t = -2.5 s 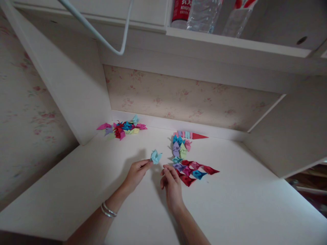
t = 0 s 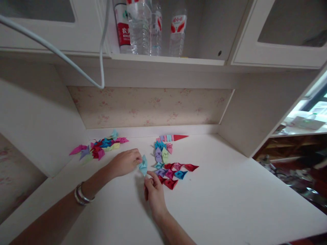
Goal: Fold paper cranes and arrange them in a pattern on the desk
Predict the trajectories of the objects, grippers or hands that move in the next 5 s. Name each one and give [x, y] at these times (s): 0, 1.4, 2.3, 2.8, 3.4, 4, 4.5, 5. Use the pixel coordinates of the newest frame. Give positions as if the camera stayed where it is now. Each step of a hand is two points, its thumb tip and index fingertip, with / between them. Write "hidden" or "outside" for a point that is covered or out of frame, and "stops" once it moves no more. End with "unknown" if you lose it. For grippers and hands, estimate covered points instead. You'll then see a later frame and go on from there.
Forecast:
light blue paper crane: [144, 166] [173, 157] stops
magenta paper crane: [123, 140] [123, 140] [123, 140] [123, 140] [121, 142] [126, 153] [140, 181] [146, 178]
left hand: [142, 160]/[142, 163] [172, 152]/[171, 154] [126, 180]/[120, 189] [125, 178]/[120, 187] [128, 177]/[122, 187] [122, 173]/[120, 182] [137, 187]/[140, 180] [147, 185]/[148, 181]
right hand: [146, 177]/[144, 175] [132, 202]/[130, 209] [129, 205]/[124, 209] [112, 152]/[110, 152] [117, 144]/[120, 144] [124, 155]/[124, 154] [142, 182]/[143, 162] [144, 183]/[144, 173]

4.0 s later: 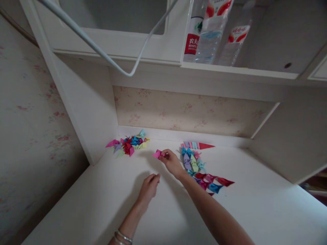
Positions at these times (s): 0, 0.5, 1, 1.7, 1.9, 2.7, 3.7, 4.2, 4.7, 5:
magenta paper crane: [158, 154] [177, 186] [184, 184] [183, 184] [183, 184] [185, 184] [186, 186] stops
left hand: [161, 174]/[158, 183] [178, 192]/[177, 185] [187, 192]/[186, 188] [184, 189]/[185, 185] [184, 188]/[184, 185] [189, 190]/[187, 189] [188, 192]/[188, 197] stops
right hand: [161, 157]/[160, 155] [185, 188]/[183, 168] [190, 190]/[186, 179] [191, 185]/[185, 180] [193, 185]/[186, 180] [195, 185]/[187, 181] [193, 184]/[186, 183] stops

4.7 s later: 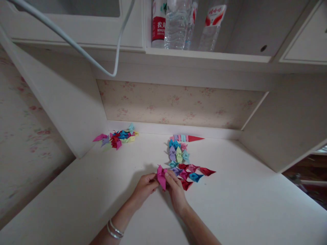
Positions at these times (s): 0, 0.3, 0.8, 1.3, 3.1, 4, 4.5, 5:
magenta paper crane: [161, 177] [161, 177] [162, 176] [163, 178] [190, 149] stops
left hand: [162, 181]/[163, 184] [162, 181]/[162, 185] [162, 181]/[163, 183] [165, 184]/[165, 184] [162, 177]/[162, 180] [157, 182]/[161, 179] [121, 148]/[118, 150] [120, 148]/[119, 151]
right hand: [167, 174]/[162, 174] [167, 174]/[162, 174] [169, 173]/[163, 178] [168, 177]/[166, 181] unknown

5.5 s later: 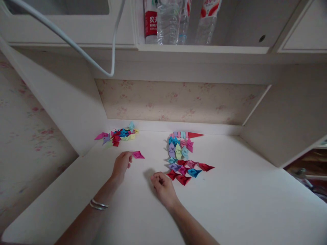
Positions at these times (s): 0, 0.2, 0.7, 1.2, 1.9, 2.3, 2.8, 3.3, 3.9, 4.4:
magenta paper boat: [137, 155] [147, 164] [157, 168] [161, 168] [160, 168] [160, 168] [161, 168] [159, 161] [200, 181] [197, 182]
left hand: [131, 154]/[133, 156] [141, 160]/[144, 160] [151, 166]/[152, 165] [155, 169]/[156, 168] [154, 168]/[155, 166] [153, 167]/[154, 166] [153, 168]/[154, 167] [153, 163]/[152, 162] [193, 176]/[195, 179] [187, 179]/[189, 182]
right hand: [153, 177]/[153, 181] [155, 178]/[158, 170] [165, 170]/[162, 168] [170, 168]/[167, 166] [170, 168]/[167, 166] [170, 168]/[167, 167] [170, 167]/[168, 166] [160, 175]/[157, 173] [150, 205]/[148, 206] [151, 204]/[146, 203]

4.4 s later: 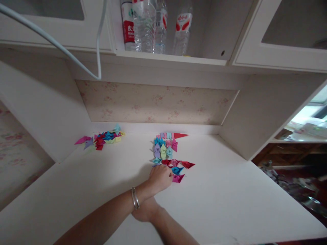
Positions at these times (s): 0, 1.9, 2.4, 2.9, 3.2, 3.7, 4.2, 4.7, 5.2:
red paper boat: [99, 146] [96, 147] [109, 149] [130, 168] [133, 170] stops
right hand: [133, 205]/[129, 204] [97, 149]/[100, 149] [115, 149]/[113, 150] [138, 169]/[135, 165] [140, 167]/[138, 164] [140, 166]/[140, 165] [139, 167]/[138, 167] stops

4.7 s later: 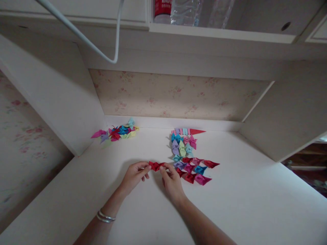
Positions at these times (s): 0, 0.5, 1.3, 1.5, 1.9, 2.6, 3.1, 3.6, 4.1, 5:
red paper boat: [156, 166] [156, 166] [156, 164] [156, 164] [156, 163] [157, 164] [157, 165] [159, 167] [228, 166] [224, 168]
left hand: [151, 166]/[153, 166] [152, 168]/[154, 166] [151, 166]/[153, 167] [151, 165]/[153, 167] [151, 166]/[152, 167] [151, 167]/[152, 170] [152, 167]/[151, 170] [154, 168]/[154, 171] [153, 167]/[154, 170] [154, 169]/[154, 173]
right hand: [162, 167]/[160, 167] [163, 166]/[160, 167] [163, 164]/[159, 167] [164, 164]/[160, 167] [163, 165]/[160, 167] [164, 164]/[161, 166] [163, 164]/[161, 166] [167, 167]/[165, 168] [238, 165]/[233, 166] [231, 167]/[229, 167]

